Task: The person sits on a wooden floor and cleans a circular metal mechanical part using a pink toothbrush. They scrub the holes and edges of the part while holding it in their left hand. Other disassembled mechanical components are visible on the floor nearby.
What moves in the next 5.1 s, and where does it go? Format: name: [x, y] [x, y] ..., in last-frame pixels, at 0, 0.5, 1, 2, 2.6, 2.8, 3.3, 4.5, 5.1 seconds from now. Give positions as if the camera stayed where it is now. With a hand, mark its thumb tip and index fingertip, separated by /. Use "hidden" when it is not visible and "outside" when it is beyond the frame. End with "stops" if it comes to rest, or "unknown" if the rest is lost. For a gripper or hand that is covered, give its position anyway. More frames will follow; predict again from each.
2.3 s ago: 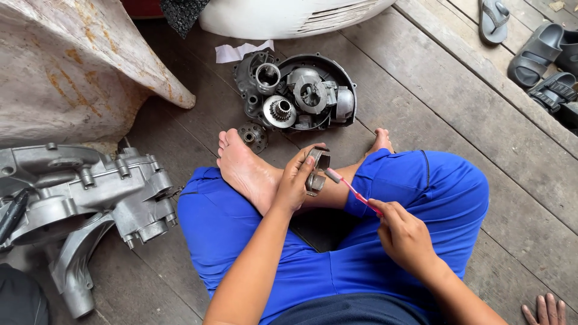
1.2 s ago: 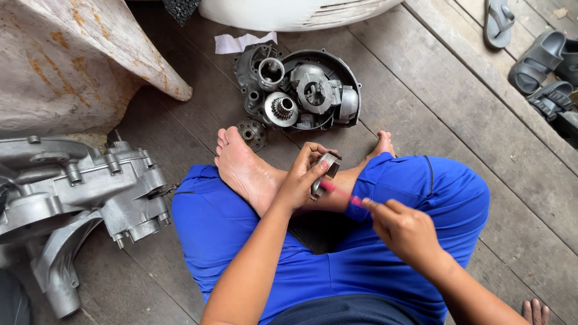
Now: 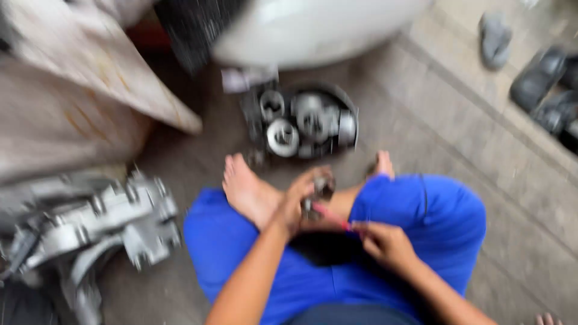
round metal clutch basket: [318, 196] [314, 186] [315, 189] [318, 187] [318, 188] [319, 188] [318, 184] stops
pink toothbrush: [338, 219] [338, 208] [343, 204] [342, 209] [343, 216] [343, 216] [345, 207] [349, 193] [345, 206]
left hand: [316, 192]/[328, 182] [320, 162]/[331, 160] [317, 172]/[330, 156] [329, 177]/[340, 168] [328, 179]/[337, 164] [330, 181]/[340, 165] [332, 168]/[338, 163] [329, 160]/[337, 159] [330, 164]/[337, 167]
right hand: [366, 244]/[355, 232] [371, 222]/[356, 212] [368, 222]/[353, 211] [368, 220]/[357, 212] [367, 225]/[356, 215] [368, 224]/[355, 216] [374, 215]/[360, 207] stops

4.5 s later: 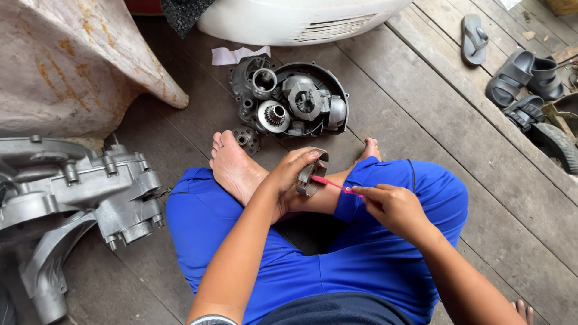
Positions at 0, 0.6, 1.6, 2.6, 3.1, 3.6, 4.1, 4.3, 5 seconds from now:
round metal clutch basket: [312, 172] [314, 175] [309, 177] [308, 175] [308, 173] [310, 176] [311, 177] [310, 181] [290, 162]
pink toothbrush: [341, 188] [338, 200] [331, 203] [333, 200] [337, 193] [344, 179] [345, 183] [348, 167] [322, 156]
left hand: [321, 155]/[330, 155] [321, 158]/[330, 162] [322, 190]/[327, 154] [309, 172]/[322, 154] [323, 150]/[328, 153] [324, 147]/[325, 152] [322, 184]/[324, 146] [317, 166]/[320, 156] [272, 143]/[294, 137]
right hand: [363, 202]/[350, 195] [365, 205]/[353, 198] [355, 212]/[342, 206] [351, 215]/[341, 207] [361, 201]/[350, 195] [363, 191]/[356, 188] [362, 193]/[358, 185] [371, 175]/[367, 169] [338, 161]/[343, 161]

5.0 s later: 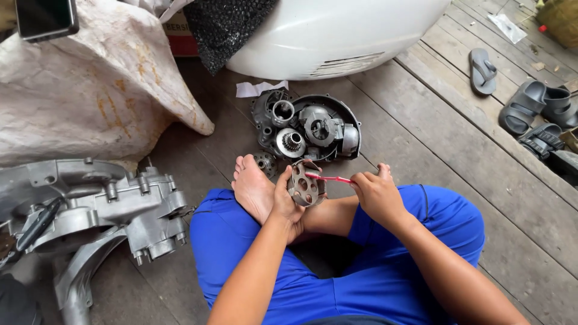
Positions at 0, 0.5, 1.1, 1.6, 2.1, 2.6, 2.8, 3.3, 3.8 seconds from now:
round metal clutch basket: [305, 184] [311, 186] [315, 188] stops
pink toothbrush: [336, 179] [341, 178] [346, 178] [345, 174] [349, 179] [351, 173] stops
left hand: [288, 166]/[309, 161] [305, 170]/[313, 160] [316, 175]/[319, 163] stops
right hand: [352, 184]/[356, 184] [360, 180]/[361, 179] [365, 183]/[367, 180] [364, 176]/[365, 175] [369, 180]/[370, 179] stops

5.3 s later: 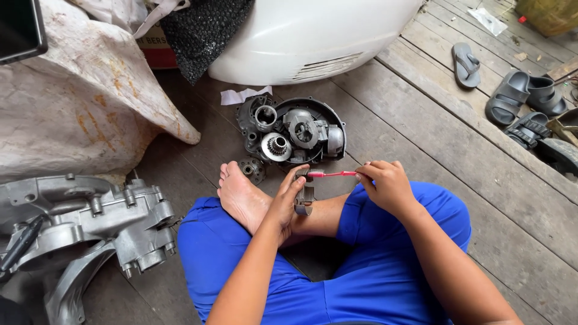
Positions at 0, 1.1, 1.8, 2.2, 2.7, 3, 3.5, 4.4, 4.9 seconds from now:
pink toothbrush: [339, 174] [331, 174] [352, 154] [331, 175] [332, 171] [331, 176] [337, 172] [332, 173] [337, 169]
left hand: [304, 177]/[309, 164] [304, 187]/[315, 173] [291, 176]/[306, 168] stops
right hand: [355, 176]/[357, 177] [350, 170]/[352, 170] [362, 155]/[365, 155] [344, 164]/[357, 163] [345, 164]/[358, 163] [345, 164]/[357, 164] [349, 164]/[361, 163] [341, 168]/[354, 166] [348, 163]/[361, 160]

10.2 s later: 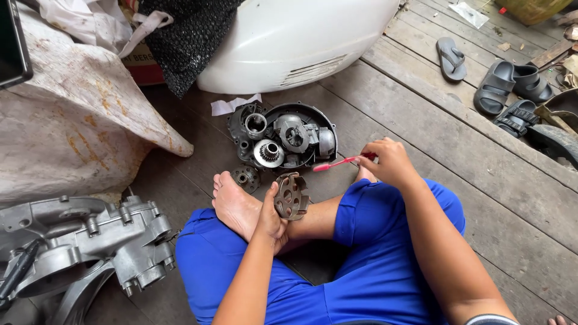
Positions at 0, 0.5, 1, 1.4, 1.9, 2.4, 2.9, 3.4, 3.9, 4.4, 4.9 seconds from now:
round metal clutch basket: [292, 196] [290, 196] [290, 197] [289, 196] [289, 199] [274, 184] [276, 186] [278, 188] [278, 185] [280, 185] [275, 184]
pink toothbrush: [343, 162] [340, 163] [332, 175] [339, 166] [347, 163] [310, 183] [291, 189] [298, 182] [302, 176] [302, 178] [295, 188]
left hand: [280, 178]/[293, 175] [276, 179]/[291, 175] [273, 179]/[293, 175] [270, 178]/[291, 175] [271, 180]/[292, 175] [250, 177]/[275, 164] [250, 180]/[272, 163] [252, 179]/[277, 163] [249, 176]/[280, 164] [250, 176]/[283, 166] [250, 178]/[269, 164]
right hand: [352, 160]/[358, 159] [348, 163]/[351, 161] [342, 170]/[350, 167] [350, 165]/[363, 161] [347, 163]/[367, 158] [332, 186]/[340, 188] [314, 196]/[322, 199] [319, 191]/[326, 194] [320, 190]/[330, 193] [325, 188]/[334, 191] [320, 191]/[329, 194]

